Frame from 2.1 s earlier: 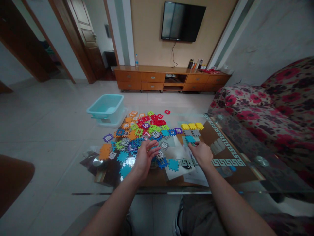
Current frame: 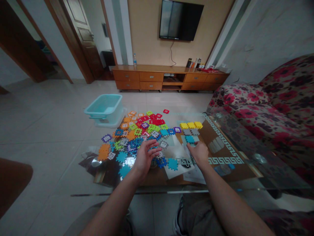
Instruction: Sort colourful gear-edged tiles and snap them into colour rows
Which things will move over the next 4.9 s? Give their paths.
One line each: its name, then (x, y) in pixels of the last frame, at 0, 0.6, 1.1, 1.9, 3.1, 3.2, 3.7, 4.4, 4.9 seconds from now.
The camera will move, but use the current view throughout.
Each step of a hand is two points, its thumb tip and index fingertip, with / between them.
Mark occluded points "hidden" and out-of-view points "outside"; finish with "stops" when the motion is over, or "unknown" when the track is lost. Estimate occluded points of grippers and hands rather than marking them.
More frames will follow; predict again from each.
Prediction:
turquoise gear-edged tile: (173, 165) (173, 165) (173, 164) (173, 164) (169, 158) (169, 157) (170, 138) (166, 144) (165, 142)
turquoise gear-edged tile: (121, 157) (121, 157) (124, 157) (125, 160) (161, 155) (161, 154) (156, 147) (159, 145) (163, 144)
left hand: (150, 141)/(156, 141) (145, 142)/(143, 141) (120, 157)/(120, 157) (124, 160)/(124, 150) (168, 157)/(166, 155) (168, 155)/(166, 153) (160, 147)/(156, 146) (161, 146)/(160, 145) (164, 147)/(165, 141)
right hand: (189, 144)/(195, 144) (189, 146)/(198, 145) (163, 156)/(167, 154) (175, 155)/(177, 154) (172, 163)/(173, 157) (172, 159)/(172, 156) (169, 140)/(172, 137) (168, 143)/(167, 137) (167, 143)/(167, 138)

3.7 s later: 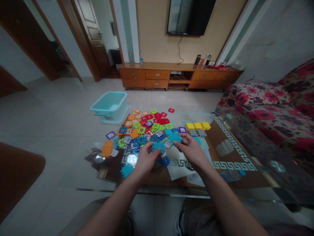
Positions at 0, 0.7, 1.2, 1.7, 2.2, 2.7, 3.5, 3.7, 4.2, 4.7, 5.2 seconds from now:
turquoise gear-edged tile: (175, 138) (169, 144) (168, 143) (167, 144) (167, 146) (163, 149) (163, 149) (163, 149) (163, 150) (163, 150) (158, 147)
turquoise gear-edged tile: (158, 147) (161, 146) (166, 146) (166, 146) (166, 146) (162, 149) (162, 149) (162, 149) (162, 150) (162, 150) (157, 147)
left hand: (163, 148)/(159, 146) (164, 146)/(164, 145) (167, 148)/(169, 142) (165, 147)/(169, 143) (167, 149)/(164, 142) (163, 145)/(159, 144) (165, 147)/(164, 150) (165, 147)/(164, 150) (165, 146)/(164, 150) (165, 148)/(164, 152) (158, 141)/(159, 144)
right hand: (173, 141)/(177, 137) (172, 144)/(171, 138) (171, 143)/(171, 138) (170, 145)/(171, 140) (169, 146)/(168, 141) (164, 157)/(162, 140) (166, 157)/(161, 142) (166, 157)/(161, 142) (165, 157)/(162, 144) (166, 158)/(162, 144) (161, 157)/(165, 139)

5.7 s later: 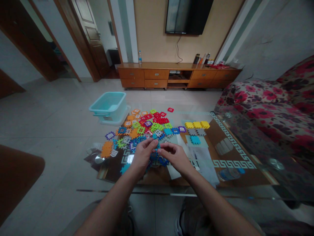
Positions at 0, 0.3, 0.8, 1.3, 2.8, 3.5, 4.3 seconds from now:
turquoise gear-edged tile: (156, 143) (157, 143) (157, 143) (160, 141) (205, 140) stops
turquoise gear-edged tile: (156, 143) (156, 143) (156, 143) (159, 142) (205, 142) stops
left hand: (157, 140)/(156, 140) (157, 141)/(155, 138) (157, 141)/(156, 138) (161, 144)/(159, 140) (163, 148)/(162, 142) stops
right hand: (157, 150)/(159, 148) (158, 150)/(158, 147) (158, 149)/(158, 147) (162, 149)/(163, 147) (205, 145)/(209, 145) stops

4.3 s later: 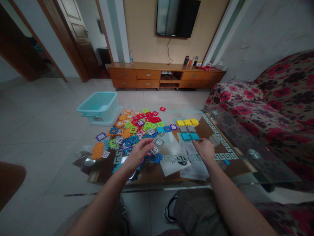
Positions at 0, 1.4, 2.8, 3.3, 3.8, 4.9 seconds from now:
left hand: (153, 143)/(154, 140) (155, 145)/(156, 142) (158, 148)/(157, 143) (158, 148)/(157, 143) (129, 143)/(130, 137) (123, 155)/(121, 151)
right hand: (194, 141)/(199, 141) (194, 141)/(198, 141) (194, 141)/(198, 141) (197, 144)/(199, 144) (183, 145)/(185, 149) (161, 139)/(159, 134)

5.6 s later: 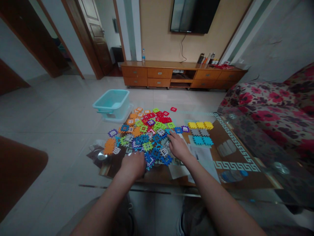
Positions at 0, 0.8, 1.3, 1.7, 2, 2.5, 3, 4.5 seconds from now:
turquoise gear-edged tile: hidden hidden hidden hidden hidden hidden (150, 147) (166, 146)
turquoise gear-edged tile: (168, 132) (178, 140) hidden hidden hidden hidden hidden (171, 142)
blue gear-edged tile: (178, 130) (178, 130) (178, 130) (178, 130) (178, 130) (177, 132) (177, 137) (179, 137)
left hand: (145, 162)/(142, 158) (131, 174)/(135, 157) (128, 176)/(132, 162) (128, 176)/(133, 161) (131, 171)/(133, 164) (139, 156)/(140, 153) (155, 144)/(150, 144) (161, 144)/(162, 142)
right hand: (171, 143)/(167, 135) (180, 144)/(176, 142) (182, 144)/(178, 136) (180, 138)/(177, 139) (180, 137)/(177, 141) (179, 140)/(176, 141) (175, 144)/(173, 146) (174, 146)/(172, 138)

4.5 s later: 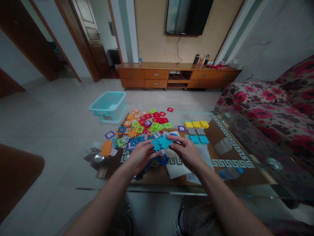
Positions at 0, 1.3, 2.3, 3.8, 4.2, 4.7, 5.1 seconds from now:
turquoise gear-edged tile: (157, 145) (161, 145) (159, 150) (159, 152) (154, 149) (154, 143) (155, 143)
turquoise gear-edged tile: (165, 142) (162, 144) (160, 150) (160, 152) (155, 149) (155, 143) (156, 143)
left hand: (157, 144)/(157, 142) (164, 152)/(160, 142) (162, 150)/(156, 145) (163, 148)/(156, 144) (160, 143)/(153, 141) (158, 140)/(150, 136) (158, 141)/(151, 137)
right hand: (169, 145)/(167, 138) (164, 144)/(164, 143) (162, 158)/(157, 143) (161, 160)/(156, 146) (158, 159)/(159, 138) (156, 151)/(157, 151) (157, 150)/(157, 148)

